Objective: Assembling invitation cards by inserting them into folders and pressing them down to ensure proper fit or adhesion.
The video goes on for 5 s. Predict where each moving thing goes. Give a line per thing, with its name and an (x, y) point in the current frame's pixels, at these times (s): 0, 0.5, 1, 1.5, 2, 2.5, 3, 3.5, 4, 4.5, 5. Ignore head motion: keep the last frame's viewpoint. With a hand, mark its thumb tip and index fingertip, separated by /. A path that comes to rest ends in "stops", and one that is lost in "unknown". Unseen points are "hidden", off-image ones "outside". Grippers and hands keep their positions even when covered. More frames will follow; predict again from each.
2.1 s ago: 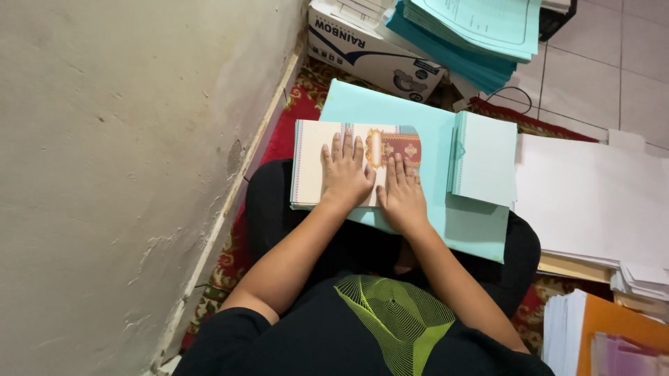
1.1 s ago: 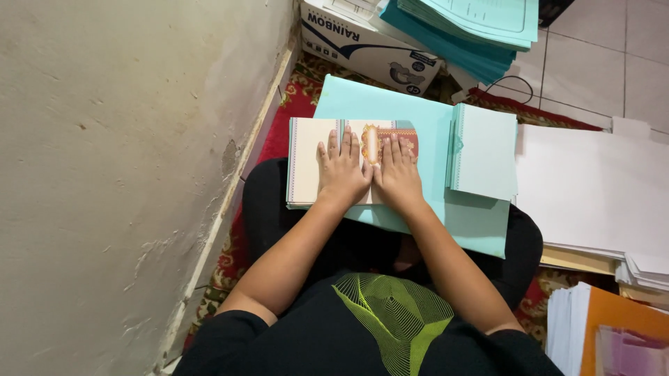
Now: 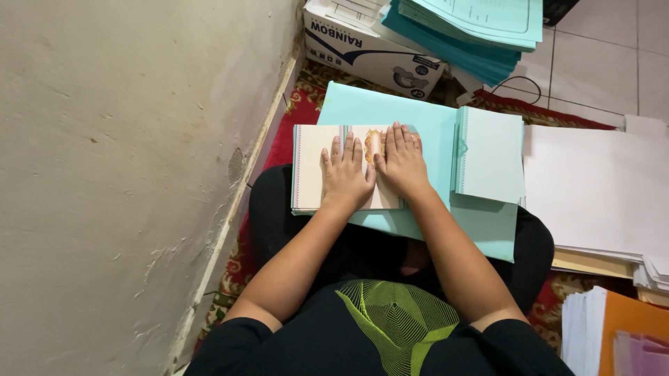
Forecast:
left hand: (371, 167)/(358, 142) (369, 167)/(359, 142) (369, 166)/(359, 143) (374, 184)/(371, 159) (369, 149)/(361, 129) (368, 148)/(361, 127) (368, 153)/(362, 132) (369, 160)/(365, 139) (367, 148)/(360, 127) (368, 163)/(355, 137) (367, 160)/(357, 134)
right hand: (374, 156)/(390, 130) (375, 186)/(390, 154) (373, 160)/(390, 134) (374, 160)/(389, 133) (376, 186)/(390, 156) (375, 142)/(390, 120) (380, 185)/(392, 157) (380, 185)/(392, 156) (377, 152)/(393, 126) (381, 177)/(398, 149) (382, 177)/(398, 149)

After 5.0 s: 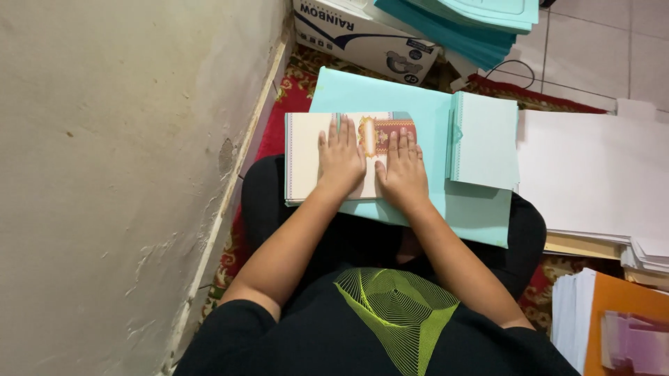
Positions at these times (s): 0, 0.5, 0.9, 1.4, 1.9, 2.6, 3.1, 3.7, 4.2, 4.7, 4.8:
cream and teal invitation card: (487, 141) (487, 141) (485, 139) (482, 129) (376, 132) (344, 154) stops
left hand: (361, 147)/(351, 120) (364, 142)/(350, 116) (362, 143)/(351, 119) (356, 144)/(364, 135) (342, 148)/(331, 142) (308, 163)/(294, 158) (307, 165)/(284, 155) (343, 155)/(342, 134) (347, 158)/(345, 134) (352, 159)/(344, 133) (353, 159)/(344, 134)
right hand: (377, 164)/(393, 135) (410, 161)/(413, 141) (443, 164)/(469, 150) (532, 149)/(529, 128) (437, 156)/(443, 137) (396, 174)/(400, 152) (394, 172)/(399, 151) (393, 172)/(399, 151) (372, 181)/(398, 141) (384, 184)/(382, 177) (367, 189)/(371, 177)

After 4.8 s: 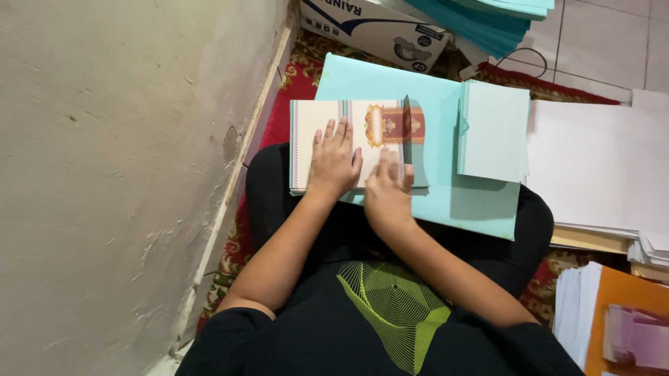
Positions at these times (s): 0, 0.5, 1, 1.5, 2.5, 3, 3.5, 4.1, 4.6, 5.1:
left hand: (360, 151)/(351, 124) (361, 151)/(351, 125) (358, 150)/(351, 125) (374, 171)/(370, 143) (372, 149)/(361, 122) (370, 125)/(359, 101) (370, 125)/(359, 100) (376, 155)/(373, 127) stops
right hand: (374, 181)/(378, 169) (381, 171)/(396, 143) (380, 134)/(391, 109) (381, 149)/(393, 122) (381, 152)/(393, 122) (373, 132)/(390, 106) (376, 165)/(393, 132) (381, 163)/(395, 133) (450, 157)/(477, 144) (532, 139)/(529, 145)

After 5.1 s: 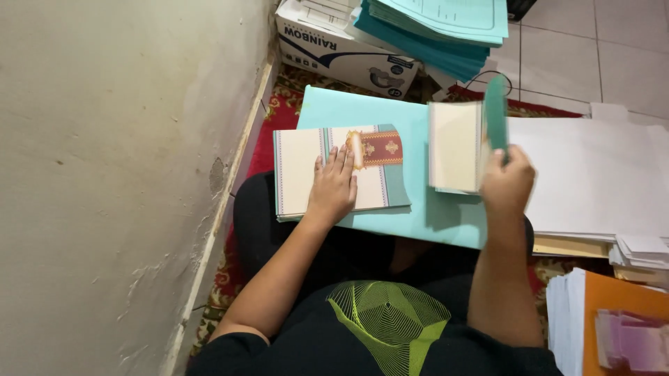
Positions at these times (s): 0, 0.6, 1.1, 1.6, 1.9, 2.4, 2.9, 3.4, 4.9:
cream and teal invitation card: (468, 144) (361, 164) (354, 168) (343, 170) stops
left hand: (355, 178)/(354, 153) (318, 171)/(294, 155) (321, 182)/(315, 171) (288, 184)/(282, 178) (286, 179)/(275, 169) (342, 190)/(336, 169) (340, 191)/(337, 165) (343, 170)/(339, 163) (353, 164)/(338, 138)
right hand: (499, 154)/(498, 160) (397, 171)/(389, 160) (382, 177)/(380, 165) (404, 187)/(404, 187) (400, 184)/(404, 186) (399, 183)/(403, 186) (385, 189)/(383, 170) (356, 184)/(357, 155) (364, 189)/(381, 161)

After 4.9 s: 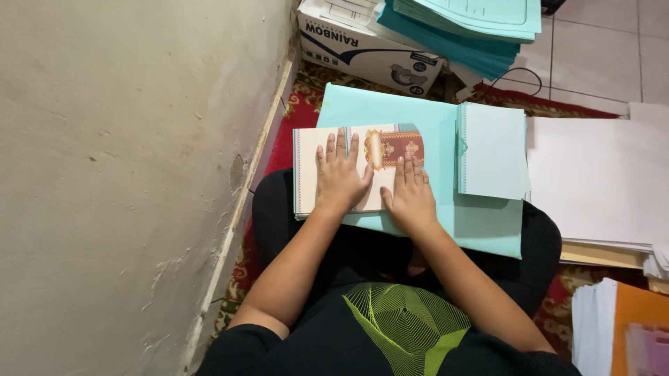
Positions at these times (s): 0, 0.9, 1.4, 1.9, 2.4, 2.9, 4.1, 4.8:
cream and teal invitation card: (493, 150) (493, 150) (493, 150) (493, 150) (493, 150) (493, 150) (491, 150) (466, 141)
left hand: (371, 165)/(357, 137) (365, 139)/(347, 114) (367, 175)/(359, 149) (365, 160)/(357, 136) (368, 163)/(357, 137) (378, 165)/(376, 144) (379, 186)/(378, 159) (374, 181)/(375, 160)
right hand: (381, 190)/(400, 161) (380, 183)/(398, 154) (381, 184)/(400, 154) (376, 155)/(397, 128) (380, 181)/(398, 153) (381, 181)/(399, 153) (455, 168)/(478, 156) (524, 168)/(509, 182)

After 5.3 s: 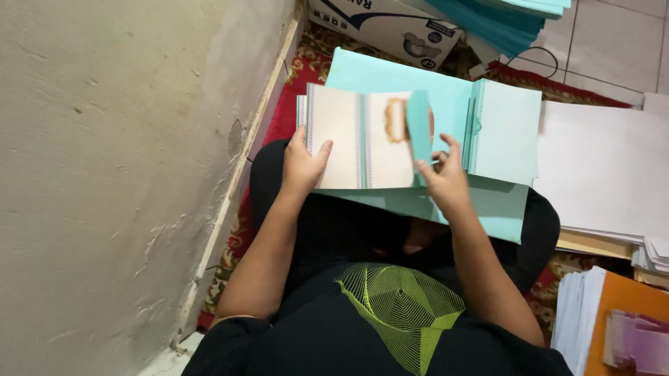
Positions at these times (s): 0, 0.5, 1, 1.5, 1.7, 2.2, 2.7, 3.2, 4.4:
left hand: (331, 141)/(315, 132) (320, 144)/(307, 138) (320, 143)/(306, 135) (320, 145)/(299, 132) (343, 136)/(327, 102) (376, 142)/(374, 117) (376, 143)/(368, 116) (372, 142)/(368, 116) (382, 145)/(377, 118)
right hand: (421, 164)/(442, 137) (406, 176)/(419, 144) (411, 174)/(412, 167) (371, 167)/(380, 134) (371, 166)/(379, 133) (378, 136)/(387, 109) (384, 152)/(398, 122) (382, 127)/(396, 102) (383, 132)/(398, 109)

